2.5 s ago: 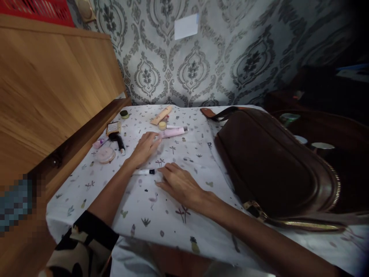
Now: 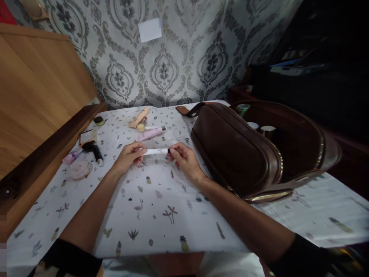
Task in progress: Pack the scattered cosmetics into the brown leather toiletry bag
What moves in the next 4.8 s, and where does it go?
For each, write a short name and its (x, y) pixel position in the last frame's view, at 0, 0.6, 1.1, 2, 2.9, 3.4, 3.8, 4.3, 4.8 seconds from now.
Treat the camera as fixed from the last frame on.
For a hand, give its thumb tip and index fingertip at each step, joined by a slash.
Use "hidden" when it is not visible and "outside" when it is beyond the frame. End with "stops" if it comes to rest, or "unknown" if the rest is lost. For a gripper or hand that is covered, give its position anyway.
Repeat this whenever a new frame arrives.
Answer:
white tube with black cap: (157, 152) (156, 150) (156, 150) (163, 157) (166, 154) (195, 144) (326, 119) outside (313, 139)
left hand: (147, 148)/(146, 151) (148, 151)/(147, 149) (149, 151)/(148, 150) (164, 160)/(156, 165) (165, 156)/(156, 166) (196, 154)/(186, 159) (265, 164)/(270, 131) (254, 168)/(276, 142) (256, 178)/(294, 170)
right hand: (168, 148)/(170, 152) (169, 147)/(172, 152) (169, 145)/(171, 153) (168, 147)/(172, 155) (168, 150)/(169, 150) (215, 129)/(200, 125) (365, 64)/(309, 69) outside (308, 125)/(290, 125)

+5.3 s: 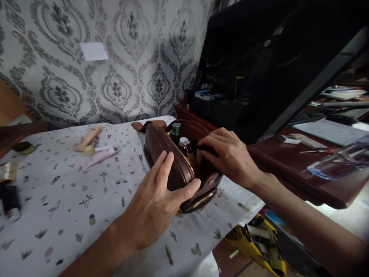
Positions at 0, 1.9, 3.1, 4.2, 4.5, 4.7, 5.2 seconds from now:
white and purple patterned tube: outside outside outside outside outside outside (5, 199)
pale pink tube with silver cap: (103, 155) (103, 155) (112, 156) (101, 159) stops
left hand: (173, 191)/(198, 180) (103, 176)/(96, 160) (110, 150)/(112, 147) (54, 184)/(35, 174) (51, 177)/(56, 167) outside unknown
right hand: (200, 148)/(197, 147) (151, 227)/(127, 230) (118, 184)/(112, 187) (114, 185)/(114, 187) stops

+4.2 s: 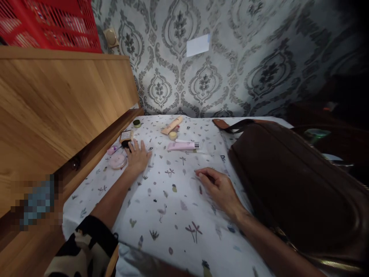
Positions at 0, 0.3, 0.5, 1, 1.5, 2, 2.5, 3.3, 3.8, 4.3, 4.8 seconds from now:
white and purple patterned tube: (114, 148) (114, 148) (119, 149) (133, 150) (149, 152) (154, 147) (155, 147) (152, 147) (154, 150) (154, 150) (163, 169)
left hand: (151, 152)/(143, 142) (154, 147)/(156, 142) (129, 143)/(127, 139) unknown
right hand: (200, 174)/(195, 175) (199, 173)/(195, 175) (199, 173)/(195, 176) (199, 173)/(194, 176) (199, 174)/(194, 175) (200, 175)/(194, 176) (199, 176)/(193, 177) (198, 176)/(192, 177) (195, 176)/(193, 176) (194, 179)/(193, 179) (194, 182)/(193, 179)

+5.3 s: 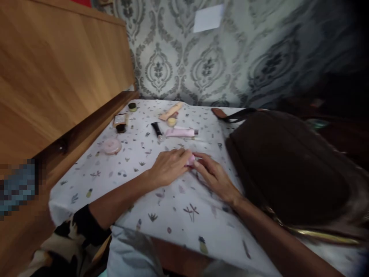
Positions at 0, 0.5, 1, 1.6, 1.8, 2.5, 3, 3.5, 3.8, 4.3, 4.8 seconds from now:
white and purple patterned tube: (191, 160) (193, 157) (195, 161) (194, 164) (193, 161) (194, 162) (192, 161) (194, 162) (201, 162) (199, 155) (197, 157)
left hand: (189, 167)/(188, 160) (183, 159)/(174, 165) (192, 162)/(180, 170) (192, 165)/(182, 171) (189, 162)/(181, 169) (190, 163)/(181, 170) (189, 163)/(182, 170) (190, 162)/(182, 170) (192, 165)/(180, 170) (193, 162)/(189, 147) (190, 158)/(185, 155)
right hand: (193, 161)/(188, 157) (208, 152)/(203, 154) (213, 150)/(210, 161) (214, 149)/(213, 164) (212, 152)/(206, 152) (211, 154)/(208, 142) (210, 153)/(208, 146) (214, 149)/(209, 162) (212, 148)/(218, 167) (220, 146)/(219, 164) (218, 148)/(213, 159)

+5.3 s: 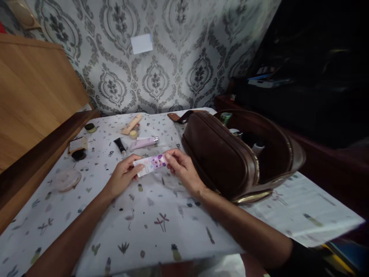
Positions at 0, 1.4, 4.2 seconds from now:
white and purple patterned tube: (151, 164) (302, 143) hidden
left hand: (144, 165)/(143, 164) (246, 191)/(278, 185) (255, 195)/(274, 186)
right hand: (164, 153)/(165, 158) (306, 135)/(301, 145) (291, 153)/(285, 164)

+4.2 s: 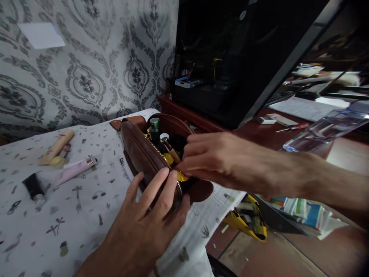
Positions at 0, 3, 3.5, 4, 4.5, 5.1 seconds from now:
pale pink tube with silver cap: (75, 171) (75, 171) (77, 171) (84, 178) (71, 193) (69, 205)
left hand: (174, 214)/(187, 196) (144, 221)/(158, 194) (79, 181)/(75, 167) (73, 169)/(75, 162) (69, 206)/(76, 189) (67, 213)/(64, 208)

